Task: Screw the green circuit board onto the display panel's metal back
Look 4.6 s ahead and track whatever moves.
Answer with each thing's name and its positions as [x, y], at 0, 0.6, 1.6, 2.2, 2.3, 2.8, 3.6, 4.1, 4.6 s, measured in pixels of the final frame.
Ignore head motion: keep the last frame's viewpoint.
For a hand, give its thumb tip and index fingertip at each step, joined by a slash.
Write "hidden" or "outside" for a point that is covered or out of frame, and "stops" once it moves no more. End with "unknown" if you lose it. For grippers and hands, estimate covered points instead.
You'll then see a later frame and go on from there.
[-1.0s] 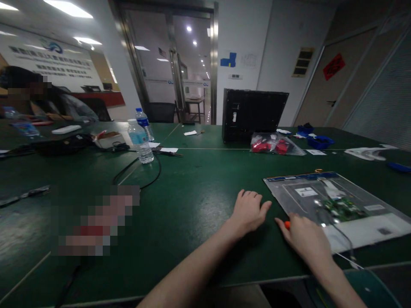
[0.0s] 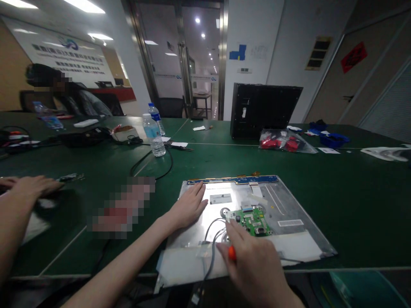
display panel with metal back: [241, 229] [224, 229] stops
green circuit board: [249, 222] [249, 222] [249, 222] [249, 222] [249, 222] [249, 222] [249, 222] [249, 222] [226, 225]
orange and black screwdriver: [232, 253] [275, 235] [260, 207] [252, 198] [245, 193] [213, 193] [222, 189] [237, 197] [282, 205]
left hand: [207, 200]/[206, 188] [189, 197]/[192, 189] [199, 200]/[204, 201] [203, 199]/[203, 201] [203, 199]/[203, 201] [202, 200]/[203, 202] [201, 199]/[202, 200] [197, 197]/[199, 197] [199, 225]/[211, 222]
right hand: [221, 249]/[222, 226] [267, 227]/[264, 219] [255, 207]/[253, 208] [249, 199]/[247, 202] [242, 195]/[241, 198] [214, 198]/[209, 198] [222, 195]/[219, 196] [234, 199]/[230, 198] [250, 228]/[240, 223]

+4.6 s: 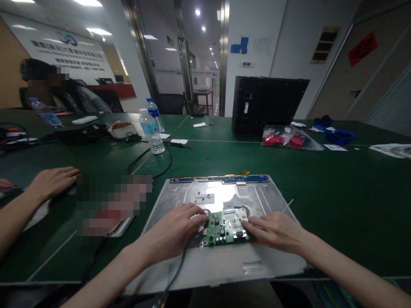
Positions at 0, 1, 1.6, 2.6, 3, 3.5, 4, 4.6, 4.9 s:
display panel with metal back: [222, 233] [222, 233] [222, 233] [222, 233] [222, 233] [231, 226] stops
green circuit board: [226, 228] [226, 228] [227, 228] [226, 230] [226, 229] [235, 224] stops
orange and black screwdriver: [287, 207] [265, 241] [262, 228] [261, 229] [261, 228] [273, 221] [265, 197] [243, 167] [243, 175]
left hand: [197, 227]/[210, 224] [196, 222]/[207, 220] [195, 244]/[196, 211] [204, 246]/[201, 211] [206, 244]/[202, 212] [214, 232]/[210, 208] [210, 187]/[209, 190] [205, 193]/[206, 195] [206, 193]/[210, 191]
right hand: [252, 230]/[241, 225] [259, 232]/[244, 226] [248, 243]/[243, 208] [245, 243]/[243, 214] [244, 242]/[242, 213] [260, 233]/[254, 206] [262, 174]/[251, 187] [253, 150]/[243, 165] [251, 160]/[243, 173]

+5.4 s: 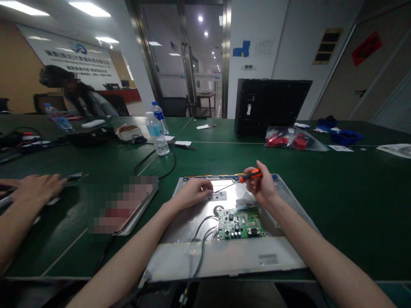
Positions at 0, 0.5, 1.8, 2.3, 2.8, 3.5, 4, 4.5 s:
orange and black screwdriver: [247, 176] [247, 177] [247, 171] [249, 166] [246, 170] [233, 179] [222, 179] [225, 177]
left hand: [212, 192]/[211, 195] [219, 210]/[216, 209] [221, 211]/[222, 211] [222, 211]/[221, 212] [222, 211]/[220, 212] [220, 213]/[219, 212] stops
right hand: [255, 160]/[248, 173] [255, 159]/[247, 173] [254, 160]/[249, 170] [245, 166]/[245, 165] [242, 168]/[249, 158] [228, 186]/[232, 164] [223, 187]/[217, 166] [221, 185]/[221, 165]

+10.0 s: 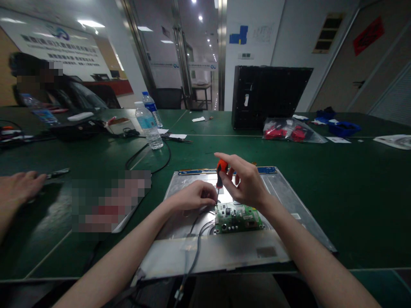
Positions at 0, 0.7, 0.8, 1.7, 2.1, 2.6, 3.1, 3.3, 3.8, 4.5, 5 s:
left hand: [216, 206]/[214, 206] [216, 205]/[213, 206] [215, 205]/[213, 206] [214, 206]/[212, 206] [214, 205]/[212, 206] [213, 205]/[214, 206] [211, 190]/[216, 188] [212, 191]/[216, 189] [210, 192]/[213, 193] [208, 193]/[211, 194] [213, 204]/[216, 204]

